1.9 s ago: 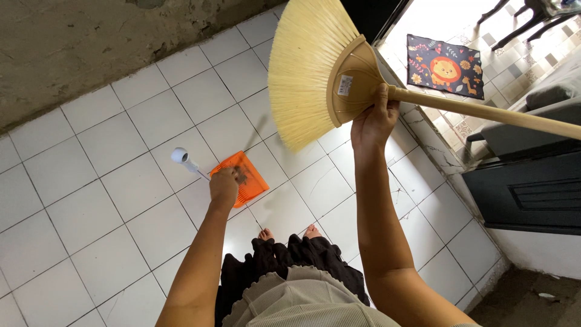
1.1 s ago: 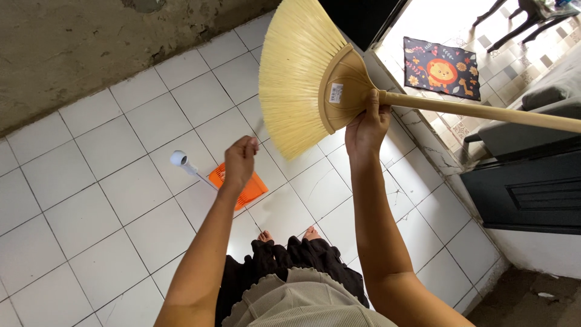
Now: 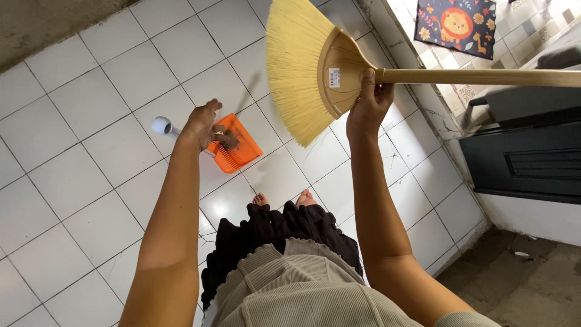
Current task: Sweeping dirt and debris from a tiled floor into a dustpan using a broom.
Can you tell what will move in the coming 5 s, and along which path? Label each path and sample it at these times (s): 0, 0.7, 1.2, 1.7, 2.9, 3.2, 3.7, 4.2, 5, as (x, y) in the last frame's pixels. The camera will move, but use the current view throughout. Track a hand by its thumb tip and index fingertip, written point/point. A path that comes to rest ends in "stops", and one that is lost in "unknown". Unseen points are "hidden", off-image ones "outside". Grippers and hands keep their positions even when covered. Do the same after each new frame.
yellow broom: (354, 74) (350, 76) (345, 79) (339, 88) (302, 148) (276, 108) (263, 108) (239, 132) (274, 121)
orange long-handled dustpan: (234, 144) (234, 144) (234, 144) (234, 144) (222, 150) (219, 149) (215, 142) (220, 145) (224, 145)
left hand: (214, 101)/(218, 106) (217, 103)/(216, 113) (222, 115)/(220, 117) (212, 135)/(208, 152) (183, 132)/(172, 133) (181, 133)/(168, 133) (182, 132)/(167, 131) (182, 134)/(165, 132) (183, 130)/(172, 130)
right hand: (372, 72)/(371, 72) (366, 74)/(365, 72) (361, 75)/(363, 73) (353, 78)/(353, 77) (337, 103)/(321, 113) (318, 116)/(310, 121) (305, 163)/(307, 163) (308, 177)/(312, 183) (312, 179)/(314, 187)

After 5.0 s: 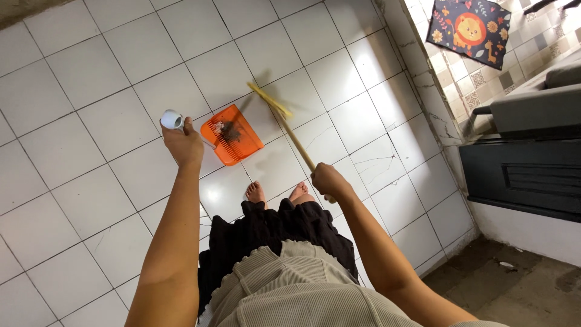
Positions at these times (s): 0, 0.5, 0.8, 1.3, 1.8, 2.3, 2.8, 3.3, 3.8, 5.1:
yellow broom: (280, 116) (253, 115) (256, 91) (288, 79) (426, 102) (560, 136) outside outside outside outside
orange long-handled dustpan: (231, 136) (230, 138) (231, 139) (253, 123) (368, 109) (512, 94) outside outside outside outside
left hand: (188, 119)/(177, 118) (186, 120)/(175, 119) (182, 117)/(173, 119) (196, 103)/(187, 105) (328, 57)/(317, 54) (497, 27)/(484, 23) outside outside outside outside
right hand: (314, 177)/(316, 185) (318, 174)/(320, 183) (337, 160)/(333, 168) (346, 153)/(343, 156) (431, 163)/(425, 151) outside/(580, 138) outside outside outside outside

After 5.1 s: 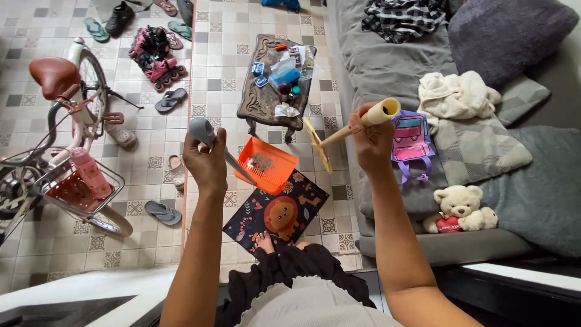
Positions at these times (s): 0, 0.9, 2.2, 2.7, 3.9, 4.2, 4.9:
yellow broom: (329, 141) (286, 66) (302, 101) (295, 93) (272, 89) (273, 91) (268, 89)
orange long-handled dustpan: (266, 165) (265, 129) (260, 132) (254, 142) (250, 129) (242, 136) (250, 135)
crumpled white tissue: (287, 111) (282, 140) (270, 158) (261, 175) (261, 157) (255, 158) (265, 154)
left hand: (223, 130)/(212, 132) (230, 99)/(219, 100) (199, 113)/(192, 106) (181, 110)/(171, 97) (131, 96)/(120, 88) (93, 116)/(88, 107) (78, 130)/(83, 127)
right hand: (352, 117)/(357, 114) (324, 102)/(328, 102) (341, 100)/(344, 108) (325, 104)/(331, 112) (347, 81)/(351, 98) (351, 74)/(354, 93) (348, 72)/(351, 91)

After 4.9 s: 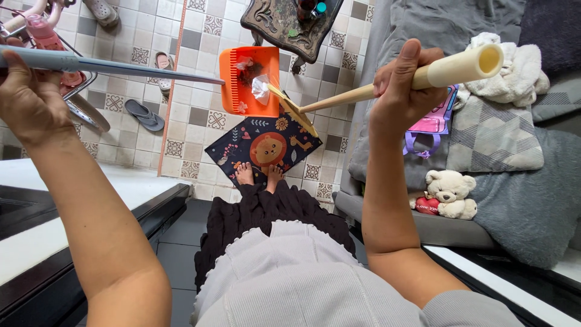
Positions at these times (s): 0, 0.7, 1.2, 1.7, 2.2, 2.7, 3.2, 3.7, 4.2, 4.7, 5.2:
yellow broom: (310, 107) (280, 144) outside hidden outside outside outside outside stops
orange long-handled dustpan: (250, 82) (217, 113) (173, 163) (164, 194) (163, 168) (170, 166) (171, 155) (192, 104) (211, 104) (178, 91) (203, 79)
crumpled white tissue: (261, 89) (230, 118) (185, 159) (172, 189) (172, 159) (173, 156) (175, 145) (202, 97) (219, 93) (183, 71) (219, 65)
left hand: (5, 52)/(12, 46) (56, 66)/(31, 53) (81, 128)/(47, 131) (107, 164)/(81, 163) (113, 167)/(90, 171) (123, 185)/(114, 189) (124, 158)/(108, 164) (95, 106)/(40, 109) (175, 113)/(166, 111) (82, 99)/(86, 102) (22, 92)/(1, 85)
right hand: (414, 47)/(405, 73) (316, 67)/(322, 77) (229, 110)/(229, 105) (169, 114)/(165, 107) (132, 131)/(127, 126) (100, 148)/(87, 148) (152, 145)/(144, 150) (166, 124)/(161, 125) (94, 110)/(79, 111) (173, 127)/(145, 107) (153, 118)/(146, 114)

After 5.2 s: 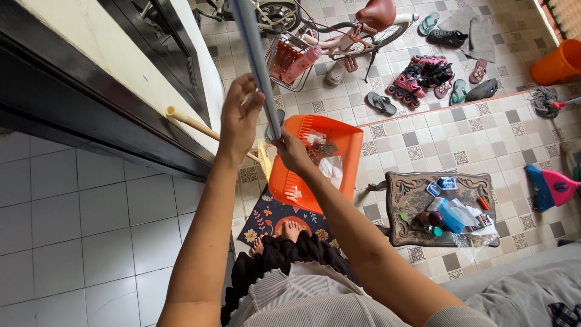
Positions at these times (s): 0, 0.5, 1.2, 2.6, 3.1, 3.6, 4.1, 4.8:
orange long-handled dustpan: (316, 163) (302, 170) (305, 149) (311, 149) (310, 151) (305, 153) (304, 147) (305, 144)
crumpled white tissue: (331, 171) (321, 169) (319, 157) (322, 154) (302, 154) (303, 155) (308, 149) (309, 147)
small silver coin: hidden hidden hidden (280, 155) (304, 137) (307, 139) hidden hidden
left hand: (263, 93)/(261, 79) (256, 127)/(261, 126) (260, 106)/(262, 101) (267, 108)/(267, 103) (266, 116)/(265, 110) (268, 121)/(266, 116) (266, 119)/(264, 112) (265, 118)/(263, 114)
right hand: (272, 142)/(273, 135) (263, 120)/(263, 113) (278, 152)/(277, 151) (284, 155)/(281, 147) (311, 135)/(306, 130) (317, 137)/(308, 130) (323, 156)/(323, 154) (320, 159)/(317, 153)

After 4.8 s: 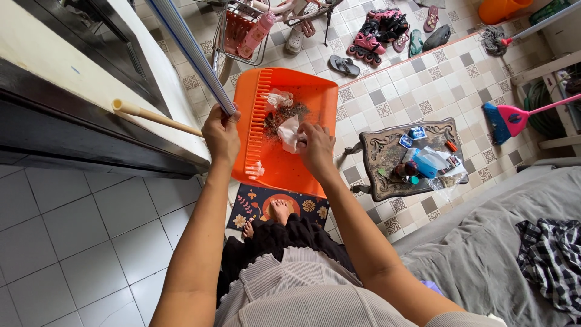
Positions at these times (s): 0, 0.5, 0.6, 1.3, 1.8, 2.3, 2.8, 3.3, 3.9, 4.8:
orange long-handled dustpan: (285, 132) (284, 132) (284, 133) (286, 131) (285, 133) (284, 134) (283, 133) (281, 134) (278, 132) (279, 148)
crumpled white tissue: (290, 134) (286, 140) (285, 139) (281, 136) (280, 140) (278, 140) (274, 140) (272, 134) (274, 132) (269, 165)
small silver coin: hidden hidden hidden hidden hidden hidden hidden (285, 139) (286, 142) (239, 109)
left hand: (238, 110)/(236, 106) (236, 111)/(234, 107) (236, 111)/(233, 108) (235, 112)/(232, 109) (236, 112)/(233, 111) (235, 113)/(232, 112) (233, 114)/(230, 113) (232, 114)/(228, 113) (231, 115)/(226, 111) (237, 125)/(233, 115)
right hand: (303, 144)/(299, 138) (298, 143)/(298, 139) (297, 142)/(297, 142) (293, 150)/(286, 138) (288, 148)/(289, 142) (288, 143)/(285, 137) (283, 142)/(277, 133) (286, 141)/(281, 133) (287, 139)/(287, 135) (241, 105)/(240, 104)

